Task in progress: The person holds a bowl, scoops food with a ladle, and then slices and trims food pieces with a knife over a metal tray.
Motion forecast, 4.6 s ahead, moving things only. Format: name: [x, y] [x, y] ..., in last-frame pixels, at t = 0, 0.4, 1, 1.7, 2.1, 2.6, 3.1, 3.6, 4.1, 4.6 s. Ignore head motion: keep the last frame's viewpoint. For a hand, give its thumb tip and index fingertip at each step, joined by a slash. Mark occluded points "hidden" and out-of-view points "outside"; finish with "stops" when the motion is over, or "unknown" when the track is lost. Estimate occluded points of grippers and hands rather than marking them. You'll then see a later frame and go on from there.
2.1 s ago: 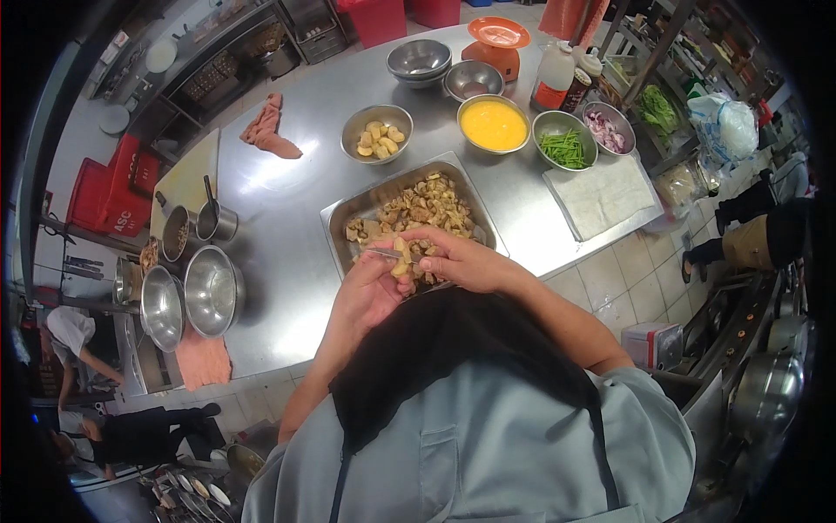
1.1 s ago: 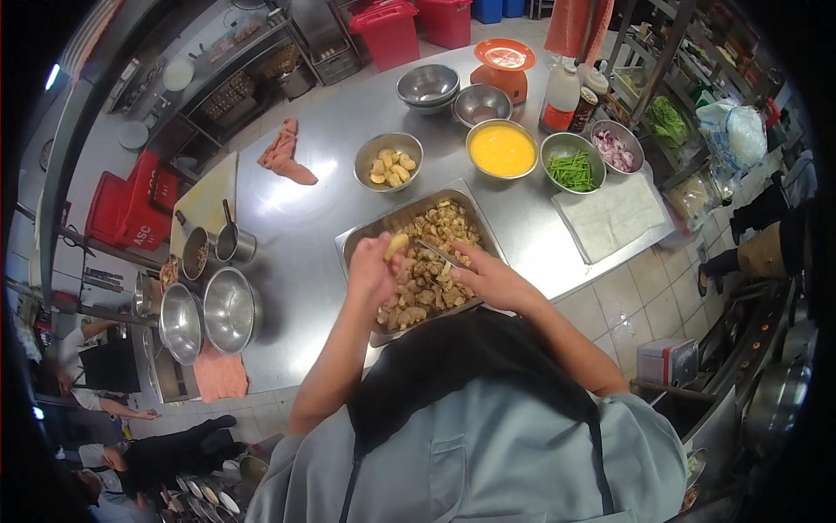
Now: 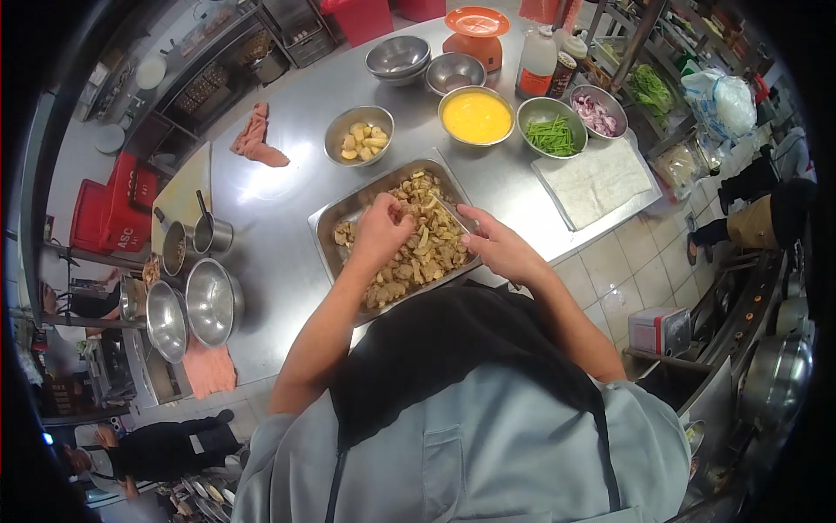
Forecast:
small metal knife: [457, 218] [461, 208] [452, 215] [405, 231] [391, 240] [400, 230] [377, 248] [406, 242] [381, 251] [386, 245]
knobby ginger piece: hidden hidden [414, 228] [392, 244] [386, 249] [379, 238] [382, 255] [388, 258] stops
left hand: [405, 218]/[398, 212] [422, 227]/[420, 219] [413, 222]/[425, 209] [374, 238]/[381, 231] [385, 244]/[378, 233] [388, 247]/[378, 225] [391, 258]/[375, 238] [373, 259]/[377, 236] [382, 254]/[374, 235] [377, 253]/[376, 240]
right hand: [465, 238]/[460, 207] [467, 220]/[462, 198] [463, 238]/[458, 213] [420, 247]/[411, 225] [408, 254]/[400, 230] [416, 249]/[408, 224] [402, 263]/[394, 241] [419, 254]/[401, 240] [402, 264]/[396, 238] [410, 260]/[394, 248]

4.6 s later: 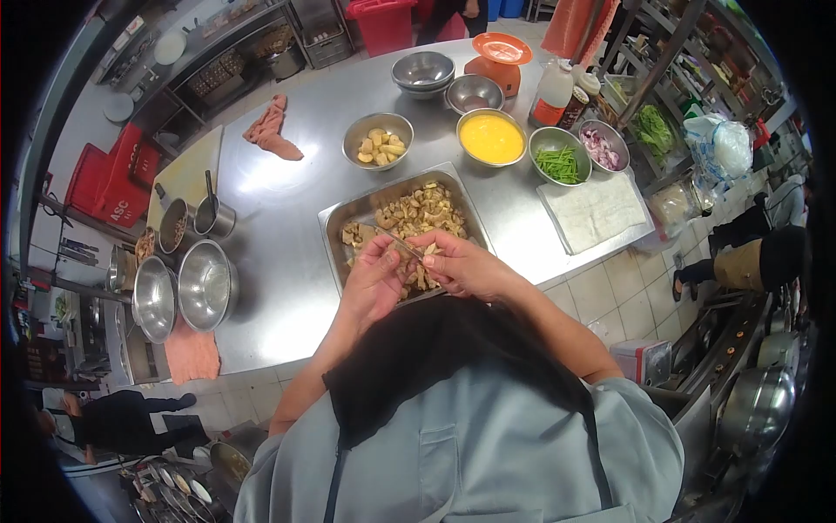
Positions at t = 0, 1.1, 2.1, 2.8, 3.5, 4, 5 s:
small metal knife: [404, 245] [429, 239] [430, 233] [421, 260] [419, 255] stops
knobby ginger piece: [404, 259] [406, 253] [431, 254] stops
left hand: [393, 252]/[392, 239] [388, 249]/[399, 233] [423, 255]/[418, 239] [415, 262]/[409, 251] [419, 258]/[409, 247] [419, 258]/[410, 247] [426, 262]/[411, 247]
right hand: [425, 262]/[410, 249] [442, 248]/[430, 232] [450, 244]/[427, 229] [448, 259]/[429, 249] stops

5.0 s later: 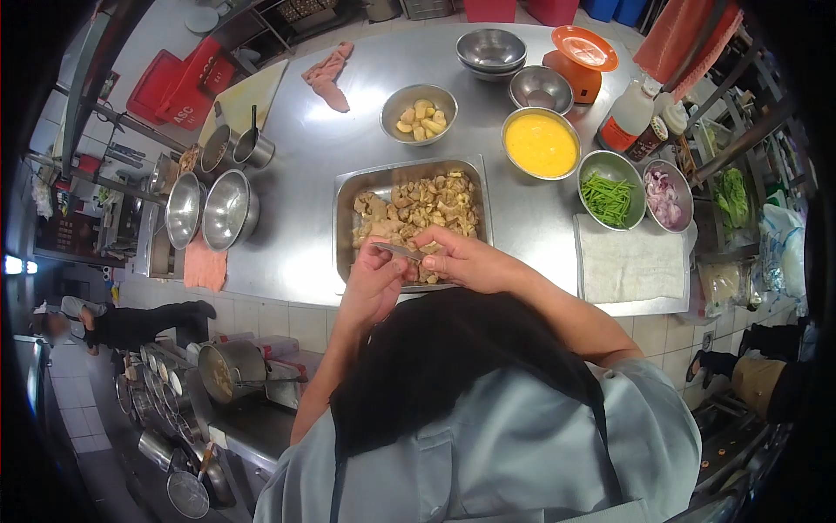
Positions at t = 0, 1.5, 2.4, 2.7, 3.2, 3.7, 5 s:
small metal knife: [402, 251] [402, 252] [412, 243] [440, 239] [401, 253] [416, 235] [399, 249]
left hand: [401, 262]/[393, 241] [399, 263]/[395, 241] [414, 254]/[405, 248] [394, 255]/[397, 236] [397, 255]/[397, 234] [398, 261]/[399, 238] [384, 251]/[388, 233]
right hand: [424, 261]/[415, 249] [427, 268]/[414, 248] [430, 257]/[418, 246] [445, 246]/[435, 231] [423, 263]/[416, 241] [435, 252]/[421, 237] [421, 258]/[407, 240]

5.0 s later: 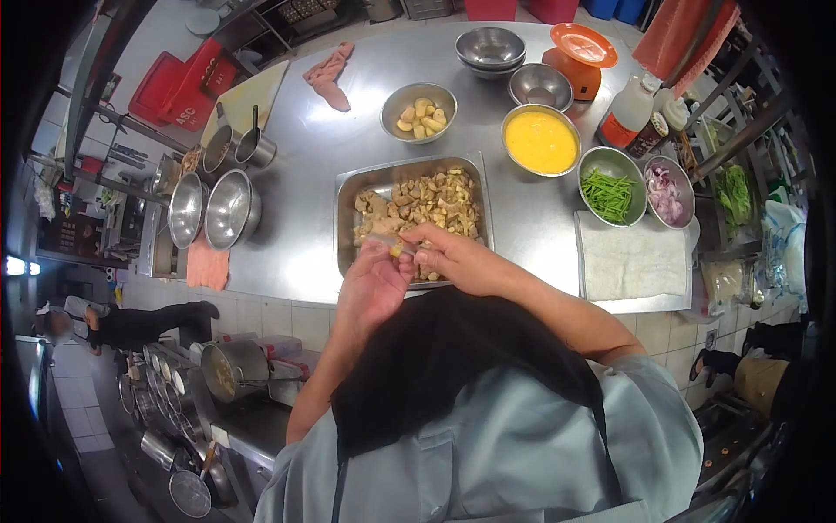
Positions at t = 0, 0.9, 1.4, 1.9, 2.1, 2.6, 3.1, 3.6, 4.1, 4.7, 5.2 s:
small metal knife: [398, 246] [403, 237] [405, 240] [419, 228] [417, 225] [395, 255] [396, 248] [398, 249] [412, 236] [421, 221] [397, 246]
left hand: [383, 248]/[388, 230] [388, 247]/[395, 233] [389, 248]/[390, 236] [387, 245]/[391, 224] [389, 248]/[391, 222] [393, 255]/[391, 231] [394, 255]/[390, 233] [394, 251]/[397, 227] [401, 253]/[397, 233] [392, 251]/[396, 221] [392, 246]/[388, 224]
right hand: [420, 254]/[407, 236] [423, 252]/[411, 238] [425, 253]/[409, 242] [441, 247]/[421, 218] [435, 245]/[418, 217] [420, 267]/[402, 233] [421, 260]/[402, 235] [421, 259]/[409, 237] [430, 249]/[415, 242] [442, 242]/[421, 211] [421, 259]/[408, 233]

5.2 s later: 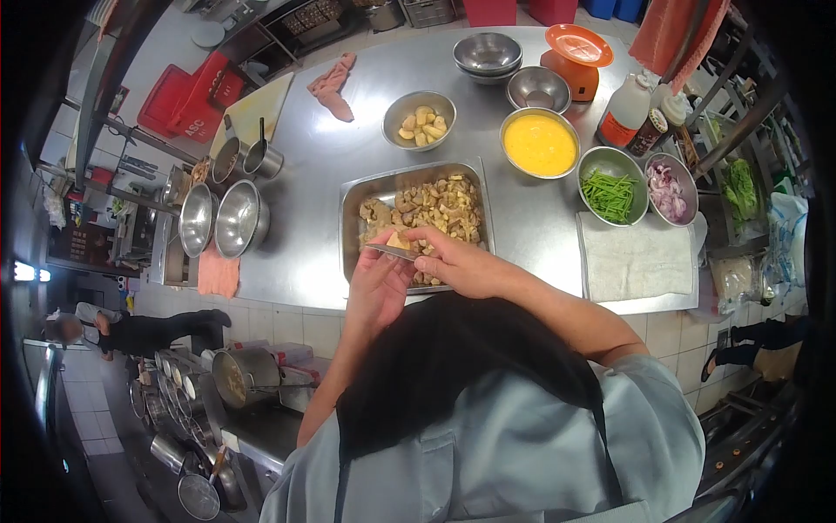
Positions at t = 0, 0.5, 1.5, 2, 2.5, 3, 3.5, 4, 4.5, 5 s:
small metal knife: [397, 251] [407, 240] [429, 245] [417, 242] [463, 268] [410, 241] [362, 266] [377, 254] [363, 262] [397, 245]
knobby ginger piece: [400, 243] [398, 247] [377, 288] [365, 275] [369, 278] [364, 256] [366, 257] [362, 263] [364, 253] [358, 259]
left hand: [392, 251]/[389, 230] [395, 251]/[391, 232] [379, 296]/[381, 278] [363, 280]/[370, 265] [365, 281]/[377, 267] [356, 263]/[367, 242] [357, 264]/[364, 244] [354, 265]/[362, 248] [355, 260]/[357, 245] [348, 264]/[358, 245]
right hand: [419, 263]/[408, 238] [429, 253]/[412, 232] [432, 265]/[428, 237] [421, 269]/[421, 255] [460, 290]/[468, 275] [420, 269]/[423, 256] [377, 286]/[384, 251] [382, 275]/[384, 257] [378, 279]/[378, 254] [398, 265]/[399, 237]

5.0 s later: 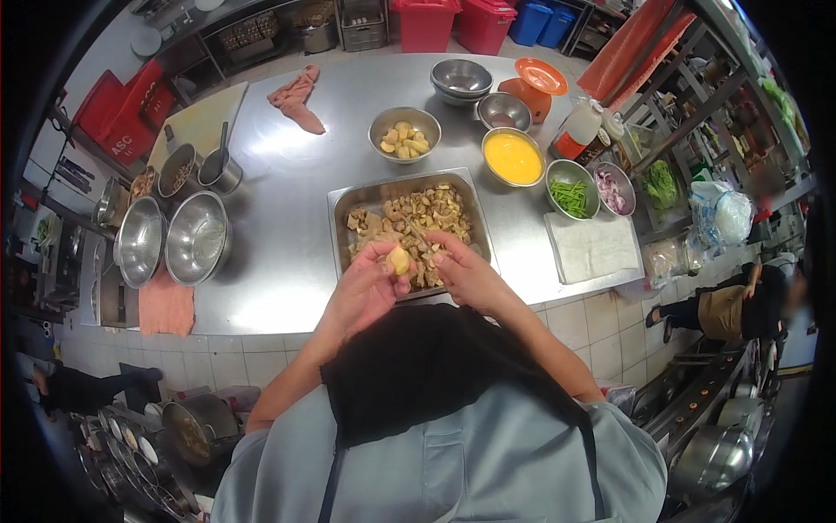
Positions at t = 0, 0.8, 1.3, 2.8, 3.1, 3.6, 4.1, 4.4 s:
small metal knife: [427, 245] [422, 251] [420, 259] [407, 261] [425, 246] [407, 261] [419, 252] [423, 246]
knobby ginger piece: [398, 259] [404, 260] [414, 272] [412, 260] [411, 256] [415, 255] [414, 262] [408, 256]
left hand: [389, 265]/[396, 245] [397, 264]/[405, 244] [407, 272]/[412, 251] [406, 264]/[403, 244] [405, 262]/[408, 238] [407, 263]/[410, 243] [406, 267]/[408, 251] [402, 269]/[405, 243]
right hand: [434, 263]/[424, 238] [437, 271]/[428, 260] [439, 282]/[432, 269] [431, 279]/[420, 257] [443, 270]/[428, 247] [430, 275]/[420, 244] [434, 270]/[421, 247] [438, 271]/[428, 237]

